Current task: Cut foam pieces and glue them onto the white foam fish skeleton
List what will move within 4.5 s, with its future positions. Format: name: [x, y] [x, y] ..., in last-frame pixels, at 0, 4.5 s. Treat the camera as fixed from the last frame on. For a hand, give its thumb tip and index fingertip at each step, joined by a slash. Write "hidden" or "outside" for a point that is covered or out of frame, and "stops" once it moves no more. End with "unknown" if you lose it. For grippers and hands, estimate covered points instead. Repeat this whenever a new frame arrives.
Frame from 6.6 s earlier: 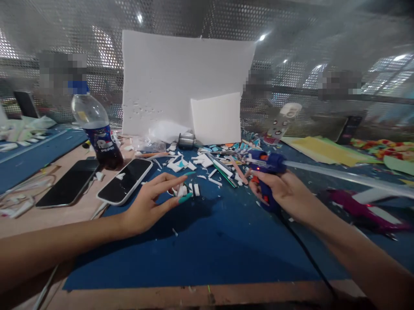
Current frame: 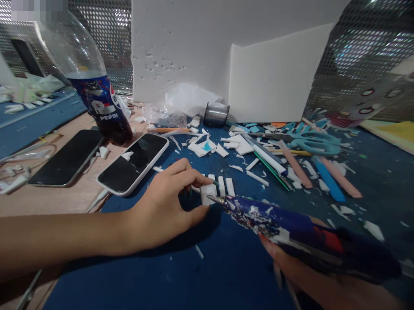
left hand: [204, 200]/[210, 186] [208, 204]/[211, 176]

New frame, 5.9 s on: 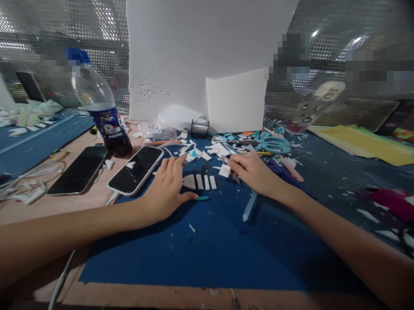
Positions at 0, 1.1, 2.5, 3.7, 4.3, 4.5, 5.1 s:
white foam fish skeleton: [199, 182] [199, 182] [205, 176] [204, 175] [203, 175] [202, 173] [204, 168]
small square foam piece: [224, 171] [219, 178] stops
left hand: [196, 192]/[189, 158] [198, 196]/[195, 168] [202, 189]/[206, 165] [200, 188]/[204, 168] [201, 188]/[207, 170] [200, 186]/[205, 169] [201, 180]/[207, 164]
right hand: [226, 161]/[236, 173] [223, 169]/[231, 180] [232, 194]/[232, 183] [230, 180]/[226, 180] [223, 179]/[225, 177] [223, 176]/[223, 176] [224, 172]/[225, 170]

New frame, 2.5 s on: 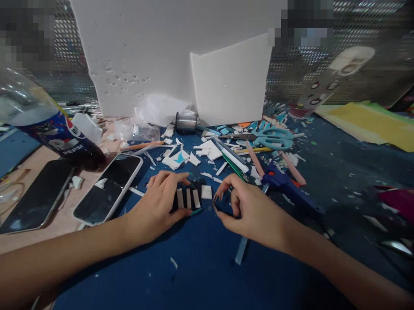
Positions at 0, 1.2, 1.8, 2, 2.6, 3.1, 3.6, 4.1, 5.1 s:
white foam fish skeleton: [185, 199] [183, 199] [182, 199] [182, 196] [184, 188] [185, 187] [185, 185] [186, 182] [188, 179]
left hand: [187, 205]/[190, 178] [183, 206]/[187, 183] [185, 205]/[190, 184] [185, 202]/[188, 183] [186, 194]/[191, 176] [187, 195]/[190, 176] [175, 202]/[180, 172] [173, 197]/[179, 171] [180, 209]/[195, 194]
right hand: [221, 212]/[221, 196] [217, 199]/[214, 198] [210, 195]/[213, 191] [209, 192]/[211, 190] [211, 187]/[212, 183] [211, 185]/[213, 182] [213, 184]/[214, 181] [213, 184]/[215, 182] [215, 187]/[215, 181]

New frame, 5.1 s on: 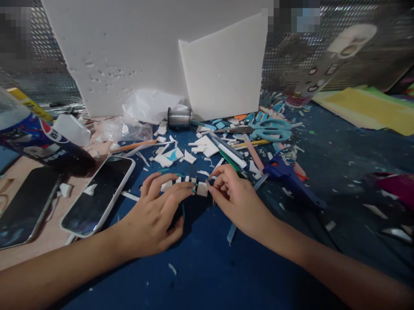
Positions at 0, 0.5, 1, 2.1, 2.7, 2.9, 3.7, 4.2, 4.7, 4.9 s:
left hand: [176, 211]/[191, 195] [178, 211]/[192, 198] [177, 211]/[192, 198] [178, 208]/[189, 190] [179, 207]/[185, 183] [178, 207]/[184, 183] [177, 206]/[182, 182] [172, 202]/[182, 183] [169, 201]/[179, 184] [168, 199]/[178, 184]
right hand: [212, 186]/[212, 180] [211, 185]/[212, 180] [212, 186]/[212, 179] [211, 194]/[209, 172] [204, 199]/[203, 173] stops

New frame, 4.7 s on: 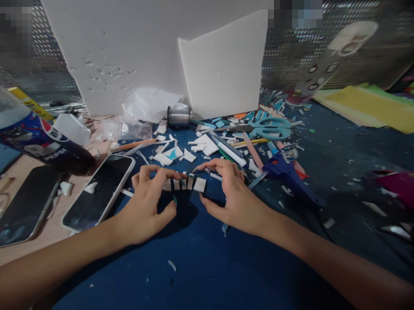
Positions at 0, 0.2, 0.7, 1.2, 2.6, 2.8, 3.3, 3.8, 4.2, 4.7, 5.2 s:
white foam fish skeleton: [179, 184] [179, 184] [178, 184] [176, 183] [177, 181] [177, 180] [179, 180] [179, 179] [180, 181] [179, 189] [181, 198]
left hand: [169, 199]/[179, 182] [168, 197]/[178, 182] [166, 196]/[176, 183] [165, 198]/[176, 182] [172, 191]/[173, 175] [173, 203]/[181, 190] [169, 207]/[182, 195] [170, 212]/[181, 201] [169, 209]/[182, 201] [153, 220]/[159, 191] [154, 235]/[165, 201]
right hand: [206, 196]/[204, 172] [205, 195]/[203, 172] [195, 193]/[201, 167] [196, 193]/[200, 169] [197, 194]/[201, 169] [200, 197]/[201, 169] [201, 194]/[200, 171] [203, 191]/[203, 168] [209, 183]/[212, 159] [211, 190]/[208, 176] [211, 200]/[205, 194]

